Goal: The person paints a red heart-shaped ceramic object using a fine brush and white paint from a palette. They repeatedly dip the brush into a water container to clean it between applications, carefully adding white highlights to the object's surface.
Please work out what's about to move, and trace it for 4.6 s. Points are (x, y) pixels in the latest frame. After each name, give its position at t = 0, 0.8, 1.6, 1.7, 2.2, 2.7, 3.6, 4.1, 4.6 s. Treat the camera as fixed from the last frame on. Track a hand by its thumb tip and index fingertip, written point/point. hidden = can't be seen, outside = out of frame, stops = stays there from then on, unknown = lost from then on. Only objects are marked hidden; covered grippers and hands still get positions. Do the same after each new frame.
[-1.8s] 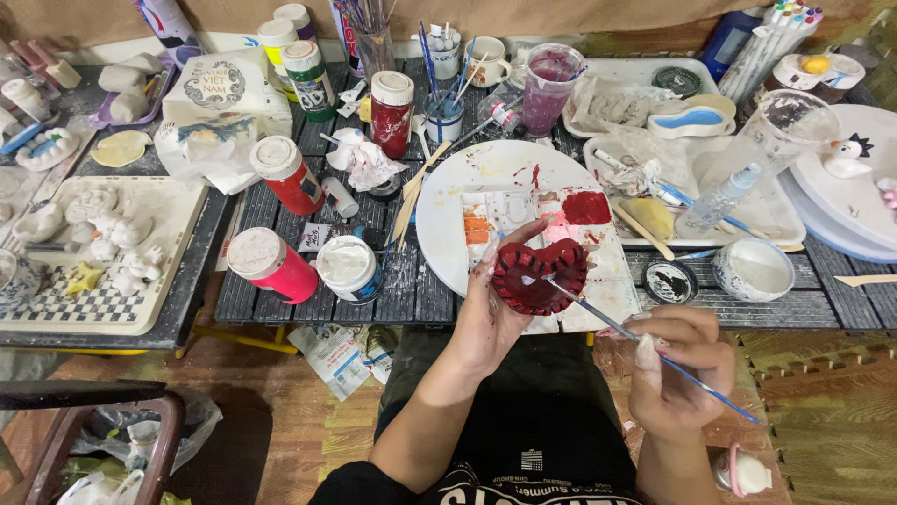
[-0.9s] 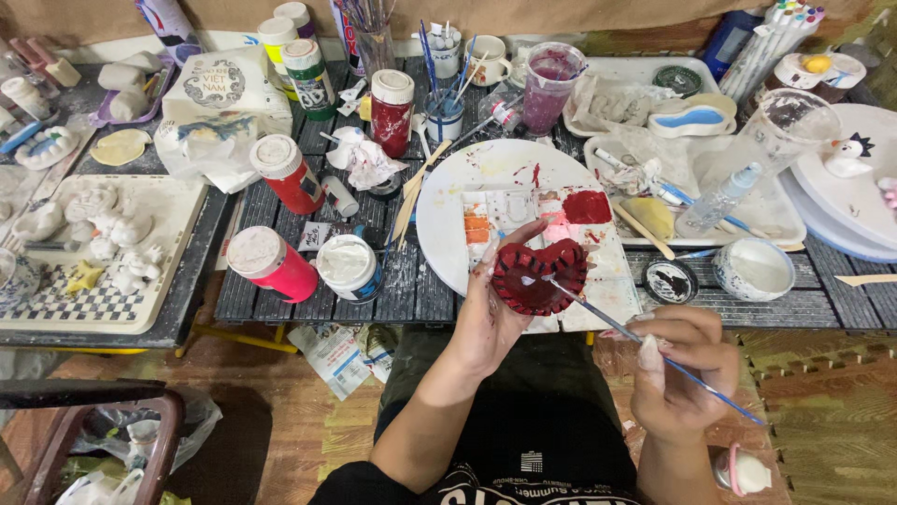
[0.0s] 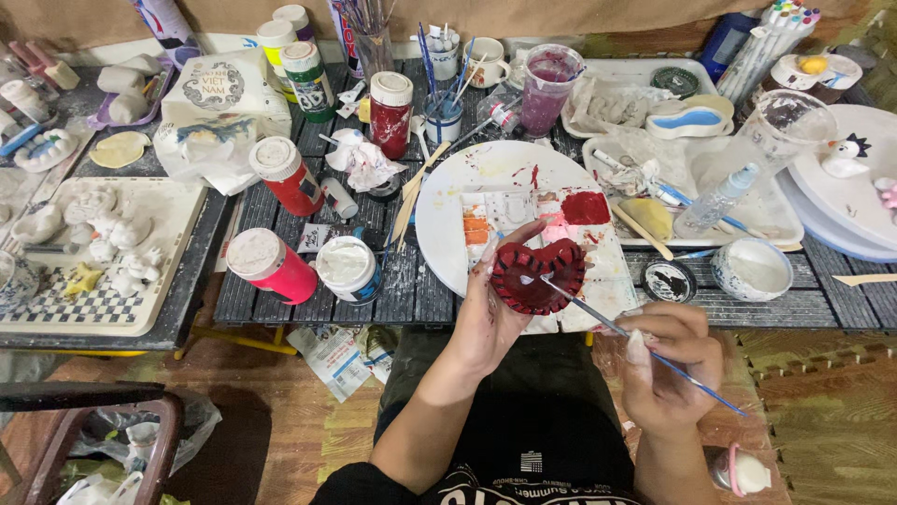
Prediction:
red heart-shaped ceramic: (538, 276) (536, 275) (538, 275) (537, 275) (538, 275) (528, 266) (496, 245) (482, 245) (453, 225)
fine blue-handled paintbrush: (642, 345) (643, 344) (654, 340) (644, 343) (651, 344) (697, 345) (720, 319) (633, 291) (735, 210)
left hand: (489, 249)/(545, 222) (486, 242)/(544, 219) (486, 245)/(546, 222) (486, 245)/(547, 222) (487, 246)/(545, 222) (478, 235)/(539, 221) (452, 227)/(504, 209) (444, 228)/(489, 207) (407, 213)/(455, 188)
right hand: (634, 336)/(664, 344) (633, 334)/(663, 342) (638, 331)/(668, 338) (637, 332)/(666, 341) (638, 332)/(666, 342) (691, 327)/(713, 337) (718, 298)/(725, 296) (637, 309)/(640, 298) (722, 192)/(722, 208)

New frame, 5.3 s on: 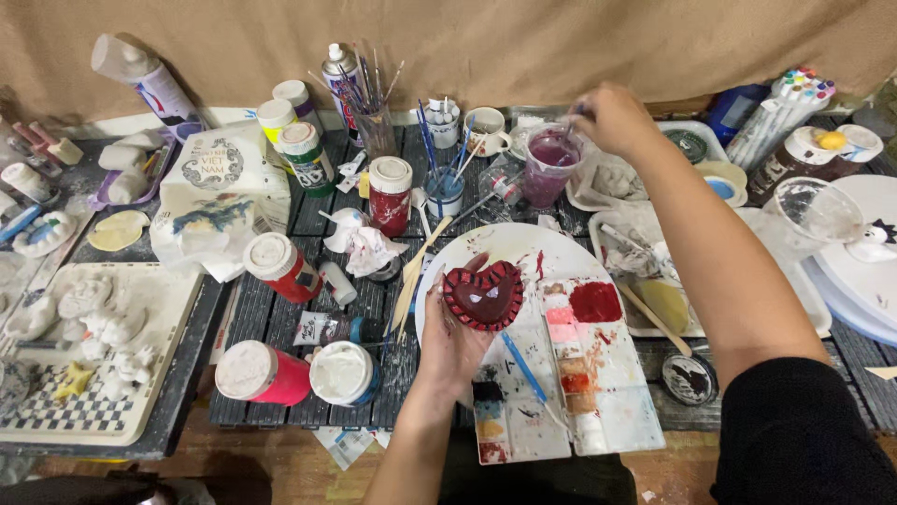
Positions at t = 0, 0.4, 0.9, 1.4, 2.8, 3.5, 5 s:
red heart-shaped ceramic: (484, 295) (487, 283) (491, 287) (490, 299) (489, 335) (488, 355) (506, 244)
fine blue-handled paintbrush: (575, 121) (563, 98) (567, 96) (571, 107) (682, 228) hidden hidden
left hand: (438, 276)/(487, 255) (442, 265)/(490, 245) (446, 267)/(496, 250) (444, 277)/(495, 260) (444, 314)/(498, 294) (438, 338)/(491, 316) (457, 320)/(460, 308)
right hand: (567, 122)/(572, 115) (543, 103)/(561, 104) (555, 94)/(563, 90) (560, 104)/(573, 101) (707, 208)/(708, 215) (644, 334)/(664, 259) (515, 277)/(512, 211)

